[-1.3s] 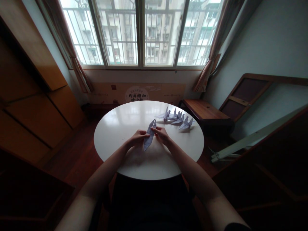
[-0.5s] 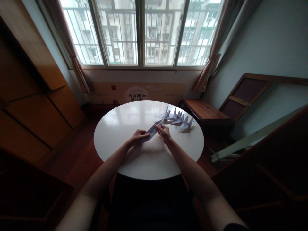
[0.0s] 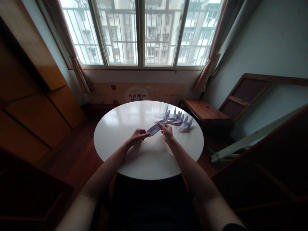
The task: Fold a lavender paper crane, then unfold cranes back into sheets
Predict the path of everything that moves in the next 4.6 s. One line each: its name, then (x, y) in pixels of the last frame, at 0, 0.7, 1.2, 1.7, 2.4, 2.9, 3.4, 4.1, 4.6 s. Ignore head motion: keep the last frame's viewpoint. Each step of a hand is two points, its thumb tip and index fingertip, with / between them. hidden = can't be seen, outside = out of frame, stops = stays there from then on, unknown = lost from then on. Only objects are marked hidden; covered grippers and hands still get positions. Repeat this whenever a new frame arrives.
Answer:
partly folded lavender paper crane: (155, 129) (155, 130) (150, 137) stops
left hand: (151, 134)/(146, 138) (147, 129)/(145, 135) (151, 138)/(151, 135) (150, 134)/(150, 134) (149, 131)/(147, 127) stops
right hand: (158, 123)/(161, 127) (159, 122)/(160, 125) (150, 130)/(152, 132) stops

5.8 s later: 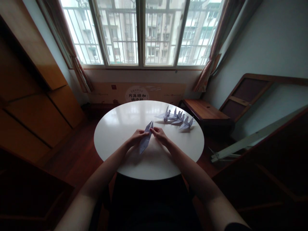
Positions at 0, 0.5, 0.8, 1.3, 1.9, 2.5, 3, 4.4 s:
partly folded lavender paper crane: (146, 138) (145, 137) (145, 137) (149, 131) (152, 127) (155, 126) (155, 127) (149, 134)
right hand: (150, 128)/(152, 133) (149, 130)/(150, 136) (149, 129)/(151, 135) (151, 126)/(153, 132) (152, 126)/(154, 132) (155, 123)/(157, 129) (157, 124)/(159, 127) (150, 131)/(150, 136)

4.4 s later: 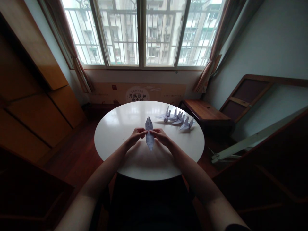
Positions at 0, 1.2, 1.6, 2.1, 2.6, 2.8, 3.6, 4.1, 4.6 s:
partly folded lavender paper crane: (149, 135) (150, 132) (150, 132) (149, 133) (148, 134) (148, 134) (147, 136) (147, 138) (146, 141)
left hand: (148, 132)/(145, 136) (148, 131)/(147, 130) (148, 131)/(147, 129) (149, 131)/(147, 132) (149, 132)/(147, 130) (148, 131)/(145, 123) (149, 132)/(147, 125) (149, 132)/(147, 134) (148, 130)/(146, 134)
right hand: (150, 132)/(150, 136) (153, 127)/(151, 123) (152, 130)/(150, 128) (150, 131)/(150, 131) (149, 130)/(151, 132) (149, 131)/(151, 133) (149, 131)/(152, 132) (148, 133)/(151, 133) (147, 133)/(148, 135)

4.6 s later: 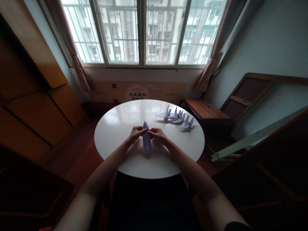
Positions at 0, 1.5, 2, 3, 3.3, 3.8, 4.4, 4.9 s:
left hand: (149, 129)/(146, 133) (145, 125)/(145, 130) (145, 125)/(144, 129) (143, 124)/(143, 129) (145, 126)/(144, 129) (147, 127)/(143, 136) (143, 124)/(140, 134) (144, 125)/(142, 133)
right hand: (147, 132)/(148, 134) (146, 134)/(148, 138) (145, 138)/(146, 139) (145, 138)/(146, 139) (145, 137)/(145, 138) stops

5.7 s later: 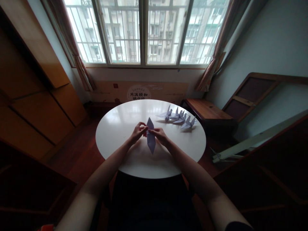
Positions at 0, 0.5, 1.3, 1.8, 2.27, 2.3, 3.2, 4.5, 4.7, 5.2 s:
right hand: (149, 130)/(148, 134) (151, 127)/(151, 131) (150, 130)/(152, 123) (149, 134)/(148, 132) (149, 134)/(147, 132) (149, 134)/(147, 131) (151, 129)/(152, 129) (150, 129)/(152, 131) stops

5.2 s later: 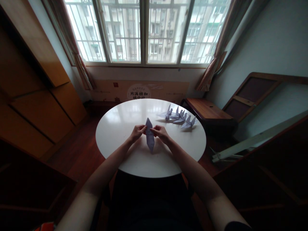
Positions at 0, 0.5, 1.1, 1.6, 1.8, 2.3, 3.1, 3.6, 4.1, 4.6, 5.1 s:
left hand: (148, 127)/(149, 128) (147, 125)/(148, 127) (145, 125)/(148, 125) (145, 124)/(148, 125) (146, 125)/(148, 126) (149, 126)/(148, 127) (152, 131)/(147, 135) (151, 130)/(149, 135) (151, 133)/(152, 134) (150, 130)/(151, 132) (149, 130)/(150, 134)
right hand: (150, 129)/(153, 131) (149, 131)/(153, 133) (148, 133)/(152, 135) (148, 133)/(149, 137) (147, 135)/(148, 138) (149, 131)/(148, 133) (151, 128)/(150, 131) (152, 126)/(154, 133) (151, 127)/(156, 133) (151, 128)/(154, 134) (151, 128)/(152, 133)

